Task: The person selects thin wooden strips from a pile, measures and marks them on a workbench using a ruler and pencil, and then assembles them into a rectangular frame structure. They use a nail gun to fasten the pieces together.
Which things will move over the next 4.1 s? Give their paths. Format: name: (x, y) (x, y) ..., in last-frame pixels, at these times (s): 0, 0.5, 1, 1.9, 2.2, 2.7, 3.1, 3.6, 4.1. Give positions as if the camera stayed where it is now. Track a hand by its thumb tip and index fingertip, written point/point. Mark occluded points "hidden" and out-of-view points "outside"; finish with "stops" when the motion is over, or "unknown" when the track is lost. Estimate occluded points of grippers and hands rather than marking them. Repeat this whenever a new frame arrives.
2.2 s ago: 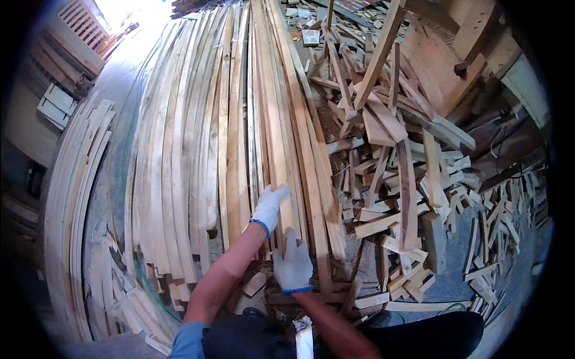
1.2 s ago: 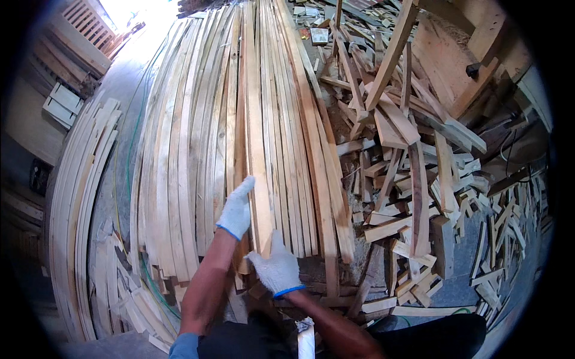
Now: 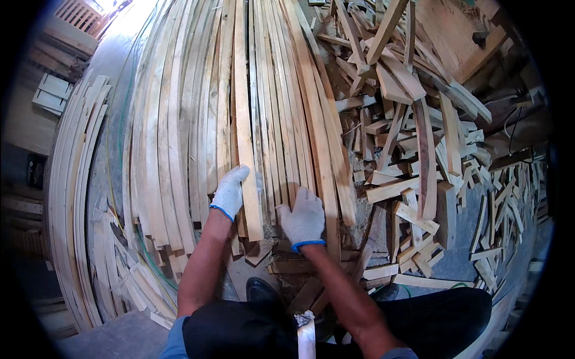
long pale wooden strip: (243, 108) (243, 105) (243, 94) (247, 95) (243, 100) (244, 97) (244, 93) (248, 94) (250, 98)
long reddish wooden strip: (315, 117) (315, 117) (313, 100) (336, 107) stops
pale wooden strip: hidden hidden hidden hidden (322, 104) (317, 92) (311, 92) (305, 94) (278, 97)
left hand: (243, 167)/(252, 169) (245, 168)/(254, 170) (245, 170)/(253, 170) (249, 169)/(256, 168) (246, 167)/(253, 168) (247, 169)/(254, 169) (248, 168)/(255, 168) (255, 170)/(252, 174) (292, 162)/(290, 164)
right hand: (281, 206)/(298, 194) (291, 193)/(301, 185) (318, 185)/(334, 178) (351, 171)/(352, 176) (325, 177)/(334, 176) (335, 180)/(346, 179) (324, 186)/(341, 181) (310, 189)/(327, 187) (272, 223)/(296, 199)

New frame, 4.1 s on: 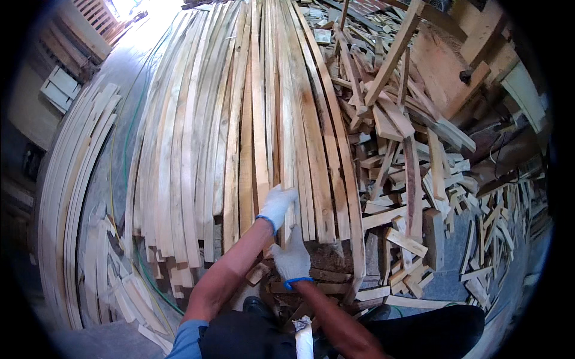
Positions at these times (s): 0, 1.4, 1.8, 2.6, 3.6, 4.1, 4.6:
pale wooden strip: (287, 130) (231, 127) stops
left hand: (296, 190)/(293, 192) (228, 166)/(219, 158) (259, 192)/(257, 185) (255, 194)/(258, 189) (292, 171)/(294, 171) (311, 187)/(315, 190) (318, 152)/(325, 152)
right hand: (274, 245)/(297, 225) (308, 198)/(321, 195) (313, 207)/(329, 203) (317, 193)/(328, 200) (309, 219)/(294, 223) (299, 256)/(295, 257) (328, 215)/(313, 225)

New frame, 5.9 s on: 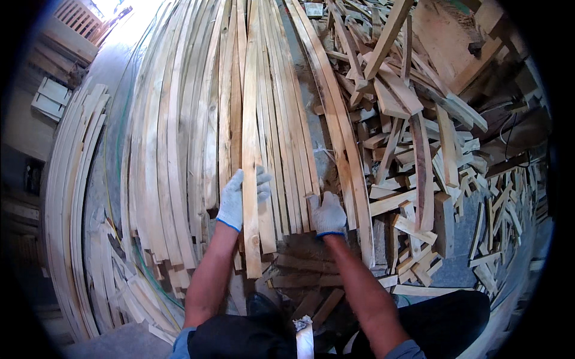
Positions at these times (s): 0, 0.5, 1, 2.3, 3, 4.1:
bundle of thin wooden strips: (250, 126) (247, 132) (250, 135) (256, 116) stops
tan wooden strip: (304, 117) (316, 110) stops
knotty wooden strip: hidden hidden (294, 124) (308, 107) (300, 115) (304, 106)
left hand: (240, 167)/(260, 172) (239, 170)/(258, 171) (242, 171)/(261, 171) (248, 170)/(267, 170) (253, 171)/(268, 172) (256, 172)/(273, 172)
right hand: (312, 195)/(324, 201) (291, 214)/(297, 193) (295, 216)/(302, 198) (325, 195)/(310, 191) (321, 194)/(333, 192) (320, 202)/(333, 201)

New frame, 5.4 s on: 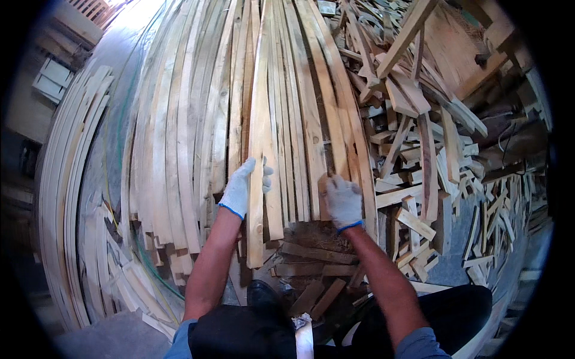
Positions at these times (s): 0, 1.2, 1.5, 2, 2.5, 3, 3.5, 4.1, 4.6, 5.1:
bundle of thin wooden strips: (258, 117) (261, 105) (269, 109) (288, 104) (292, 108) (296, 110) (296, 121) (304, 145) (278, 157) (285, 156)
knotty wooden strip: (309, 108) (309, 100) (319, 103) (319, 137) stops
left hand: (250, 158)/(265, 162) (254, 159)/(266, 163) (262, 160)/(275, 165) (277, 161)/(291, 163) (277, 163)/(293, 165) (279, 166)/(294, 168) (287, 165)/(297, 166) (276, 168)/(257, 144) (280, 190)/(270, 177) (292, 186)/(293, 181)
right hand: (323, 194)/(327, 180) (313, 200)/(315, 185) (337, 195)/(346, 178) (280, 203)/(298, 190) (277, 215)/(301, 197) (275, 214)/(292, 206) (292, 237)/(290, 240) (308, 220)/(299, 219) (291, 223)/(284, 219) (299, 235)/(294, 230)

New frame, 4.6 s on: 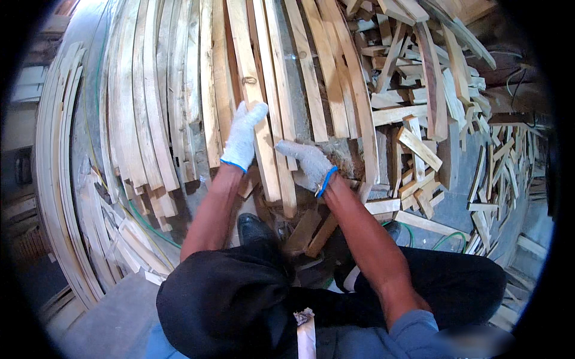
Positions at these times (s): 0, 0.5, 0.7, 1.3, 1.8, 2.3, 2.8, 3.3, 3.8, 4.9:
bundle of thin wooden strips: (256, 72) (263, 69) (257, 58) (264, 68) (266, 61) (251, 52) (275, 7) hidden hidden hidden
left hand: (261, 107)/(251, 97) (274, 101)/(276, 96) (266, 78)/(272, 77) (265, 89)/(270, 89) (256, 87)/(271, 87) (237, 80)/(267, 79) (308, 47)/(291, 60) outside/(414, 56) unknown
right hand: (276, 142)/(270, 139) (286, 156)/(282, 151) (288, 171)/(282, 165) (284, 164)/(283, 166) (280, 153)/(273, 155) (262, 158)/(250, 159) (283, 143)/(327, 126) unknown

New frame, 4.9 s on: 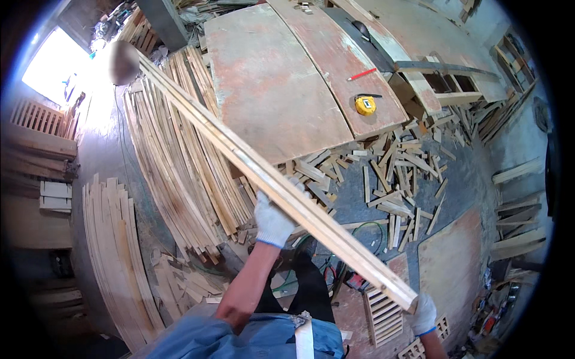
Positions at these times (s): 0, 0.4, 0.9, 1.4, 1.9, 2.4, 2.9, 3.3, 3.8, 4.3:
bundle of thin wooden strips: (261, 175) (275, 173) (296, 201) (321, 199) (380, 151) (361, 128) (363, 84) (339, 56) (364, 58) (369, 56)
left hand: (260, 184)/(287, 180) (273, 179)/(299, 177) (253, 189)/(268, 162) (286, 187)/(297, 168) (333, 161)/(335, 137) (345, 135)/(339, 112) (325, 105)/(323, 85) (282, 81)/(281, 65) (343, 73)/(337, 53) (345, 74)/(342, 53)
right hand: (403, 314)/(416, 302) (417, 308)/(427, 300) (405, 323)/(419, 309) (426, 290)/(436, 279) (483, 196)/(487, 175) (473, 141)/(474, 132) (455, 82)/(457, 79) (413, 54)/(418, 57) (396, 53)/(400, 59) (409, 54)/(412, 51)

